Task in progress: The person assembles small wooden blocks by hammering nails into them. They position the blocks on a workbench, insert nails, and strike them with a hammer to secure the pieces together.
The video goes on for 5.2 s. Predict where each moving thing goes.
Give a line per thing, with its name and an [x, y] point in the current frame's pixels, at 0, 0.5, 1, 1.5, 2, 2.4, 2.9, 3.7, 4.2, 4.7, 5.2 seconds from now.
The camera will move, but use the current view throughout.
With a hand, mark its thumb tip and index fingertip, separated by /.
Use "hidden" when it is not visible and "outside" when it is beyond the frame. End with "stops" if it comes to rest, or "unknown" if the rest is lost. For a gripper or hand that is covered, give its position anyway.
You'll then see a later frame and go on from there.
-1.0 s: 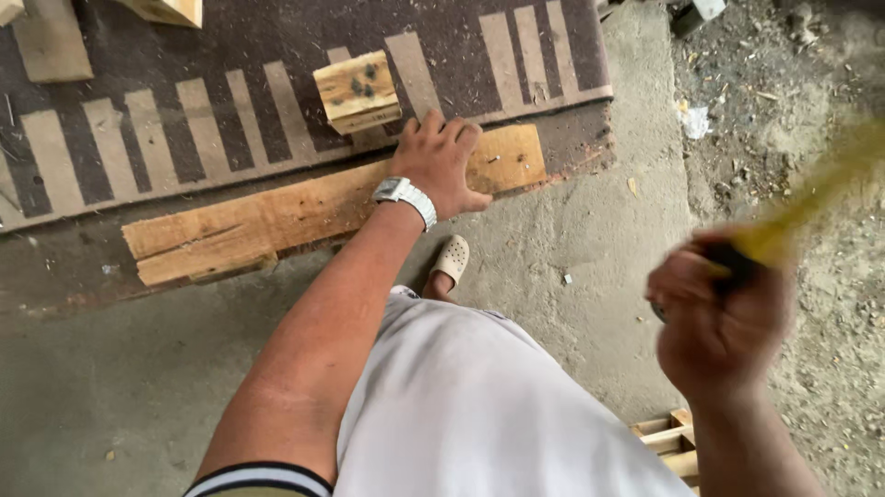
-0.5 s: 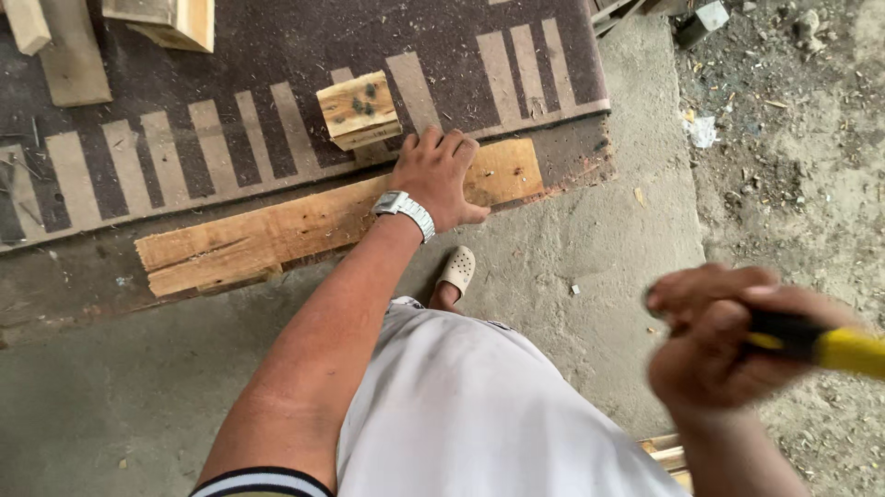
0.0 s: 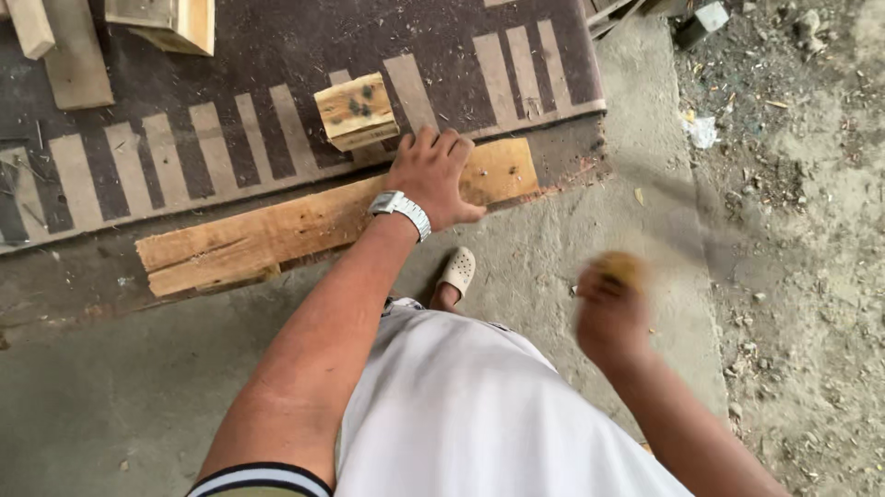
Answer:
claw hammer with yellow and black handle: [643, 248] [541, 221] [527, 219] [538, 218] [521, 287] [311, 341] [260, 349] [247, 340] [248, 343] [251, 345] [255, 343]
long wooden plank with cracked end: [336, 218] [336, 218] [336, 218] [336, 218] [336, 218] [280, 238] [282, 240] [307, 230] [309, 231] stops
small wooden block: [242, 282] [242, 282] [242, 282] [242, 282] [242, 282] [242, 282] [218, 276] [180, 268] [187, 270] [177, 271] [176, 268]
left hand: [479, 216]/[463, 147] [481, 217]/[464, 143] [481, 219]/[462, 144] [483, 216]/[464, 144] [213, 270]/[177, 212] [154, 309]/[115, 240] [150, 316]/[105, 253] [153, 311]/[111, 249] stops
right hand: [570, 259]/[578, 249] [566, 268]/[574, 264] [563, 277]/[572, 264] [559, 272]/[570, 267] [516, 338]/[523, 338] [317, 393]/[329, 346] [252, 384]/[273, 337] [238, 370]/[258, 326] [240, 375]/[261, 330] [243, 377]/[265, 332] [248, 375]/[271, 333]

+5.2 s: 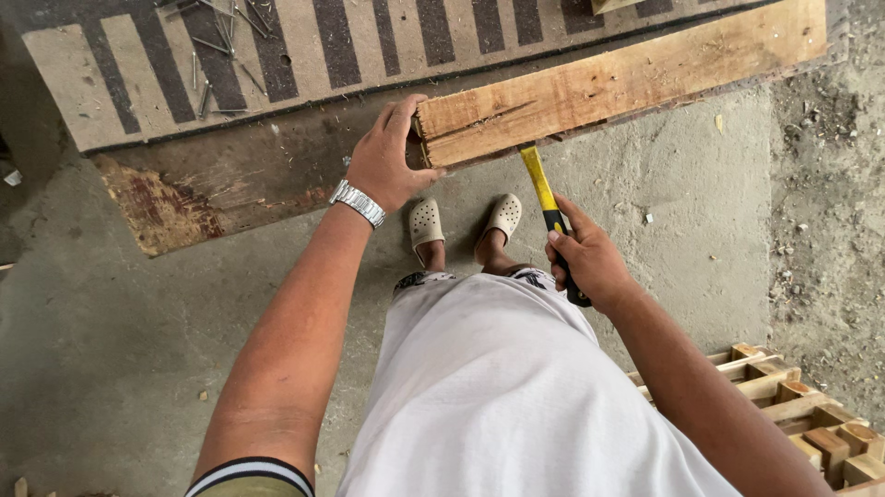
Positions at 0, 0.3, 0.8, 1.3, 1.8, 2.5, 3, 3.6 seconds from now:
claw hammer with yellow and black handle: [548, 206] [548, 205] [565, 195] [575, 190] [573, 191] [570, 195] [572, 197] [588, 180]
long wooden plank with cracked end: [625, 80] [623, 78] [623, 75] [622, 74] [623, 75] [615, 80] [618, 80] [627, 57]
small wooden block: [418, 138] [421, 138] [449, 133] [457, 130] [454, 133] [438, 139] [437, 140] [448, 147]
left hand: [443, 178]/[420, 96] [442, 177]/[412, 87] [449, 167]/[418, 100] [451, 167]/[419, 98] [451, 170]/[420, 101] [445, 173]/[415, 103] [449, 179]/[418, 105] [431, 175]/[398, 111]
right hand: [552, 235]/[556, 198] [554, 235]/[556, 195] [570, 227]/[572, 187] [578, 220]/[579, 179] [577, 220]/[579, 179] [572, 223]/[573, 183] [575, 228]/[576, 189] [593, 216]/[592, 169]

